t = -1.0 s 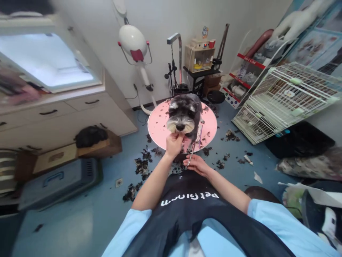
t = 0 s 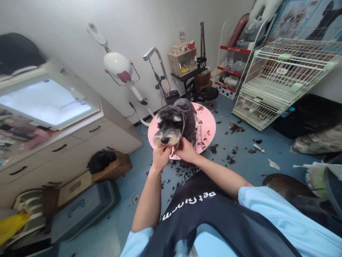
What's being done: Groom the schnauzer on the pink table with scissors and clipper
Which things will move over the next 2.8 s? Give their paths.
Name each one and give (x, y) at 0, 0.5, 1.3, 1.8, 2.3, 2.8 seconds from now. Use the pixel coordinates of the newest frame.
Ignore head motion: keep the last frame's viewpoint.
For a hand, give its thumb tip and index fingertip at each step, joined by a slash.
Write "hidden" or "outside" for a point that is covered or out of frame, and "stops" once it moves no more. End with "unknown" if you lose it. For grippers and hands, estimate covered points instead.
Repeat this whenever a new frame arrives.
silver curved grooming scissors: (180, 140) (180, 139) (182, 137) (181, 142) (183, 143) (185, 144)
left hand: (170, 145)/(171, 153) (168, 146)/(168, 155) (168, 148)/(169, 157) (170, 149)/(169, 159) (174, 149)/(174, 158) (176, 150)/(176, 159)
right hand: (174, 151)/(175, 144) (175, 151)/(176, 143) (178, 152)/(178, 144) (172, 156)/(176, 147) (168, 158)/(173, 149) (177, 156)/(179, 147)

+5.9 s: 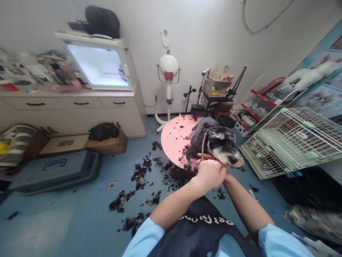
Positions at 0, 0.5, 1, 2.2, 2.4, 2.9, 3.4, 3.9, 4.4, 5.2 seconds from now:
silver curved grooming scissors: hidden hidden (201, 183) (231, 171) (235, 170) (230, 174) (226, 174) (225, 171) (222, 173) (221, 171)
left hand: (222, 167)/(221, 168) (223, 168)/(220, 170) (205, 165)/(207, 170) (207, 149)/(209, 152) (208, 148)/(211, 149) (210, 149)/(213, 152) (216, 150)/(216, 154) (217, 150)/(217, 155) (219, 152)/(217, 156) (220, 154)/(222, 160)

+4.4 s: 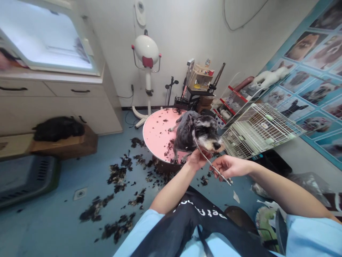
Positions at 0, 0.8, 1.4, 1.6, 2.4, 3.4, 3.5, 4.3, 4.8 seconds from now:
silver curved grooming scissors: (211, 163) (209, 161) (210, 158) (209, 158) (203, 173) (207, 161) (206, 161) (202, 167) (202, 171)
grey and black schnauzer: (196, 133) (197, 134) (198, 134) (198, 134) (204, 131) hidden hidden hidden (197, 132)
right hand: (221, 183)/(211, 174) (217, 176)/(210, 169) (218, 175)/(209, 167) (217, 173)/(209, 168) (200, 179)/(202, 184) (205, 168)/(201, 161) (204, 168)/(200, 161) (198, 180)/(196, 170) (200, 186)/(197, 174)

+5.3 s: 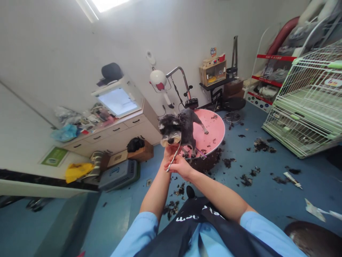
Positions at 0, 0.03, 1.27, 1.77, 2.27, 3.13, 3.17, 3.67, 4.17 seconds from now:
silver curved grooming scissors: (174, 158) (174, 158) (169, 156) (169, 152) (172, 148) (197, 157) (199, 157) (206, 155) (209, 172)
purple metal comb: (206, 140) (206, 140) (206, 140) (206, 140) (206, 140) (206, 140) (206, 140) (202, 152) (207, 156)
left hand: (171, 138)/(172, 142) (171, 138)/(172, 141) (170, 142)/(171, 142) (170, 147)/(167, 146) (170, 148)/(167, 146) (176, 153)/(173, 152) (177, 154)/(174, 153) (172, 149)/(171, 149) (170, 139)/(171, 139)
right hand: (165, 168)/(171, 161) (165, 168)/(171, 161) (162, 162)/(166, 156) (163, 159)/(167, 152) (166, 156)/(168, 150) (190, 157)/(192, 159) (195, 156)/(196, 160) (203, 156)/(206, 158) (206, 168)/(209, 175)

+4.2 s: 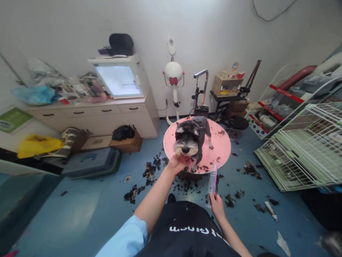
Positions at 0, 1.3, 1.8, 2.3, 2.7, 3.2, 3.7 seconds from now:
silver curved grooming scissors: (212, 197) (219, 173) (217, 172) (209, 151) (210, 152) (202, 144) (201, 145)
purple metal comb: (214, 178) (220, 167) (214, 161) (211, 159) (209, 166) stops
grey and black schnauzer: (191, 138) (193, 139) (189, 138) (187, 131) (187, 132) (185, 132) (185, 130)
left hand: (185, 152)/(184, 152) (189, 149)/(191, 144) (186, 152)/(182, 142) (193, 137)/(184, 134) (191, 132)/(188, 131) (191, 131)/(190, 132) (190, 132)/(191, 134)
right hand: (210, 192)/(210, 199) (196, 161)/(196, 161) (198, 163)/(197, 166) (208, 158)/(209, 162) (220, 159)/(215, 157) (212, 153)/(205, 150) (212, 155)/(204, 151)

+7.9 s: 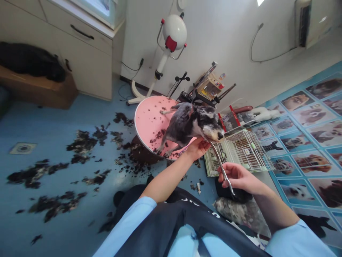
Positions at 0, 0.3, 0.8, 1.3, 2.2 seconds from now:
silver curved grooming scissors: (222, 167) (223, 168) (216, 181) (196, 164) (206, 140)
left hand: (204, 137)/(203, 136) (204, 137)/(203, 137) (199, 137)/(200, 136) (192, 131)/(191, 133) (194, 129)/(195, 131)
right hand: (224, 186)/(219, 175) (224, 186)/(220, 175) (214, 188)/(212, 180) (202, 173)/(204, 176) (224, 149)/(219, 151)

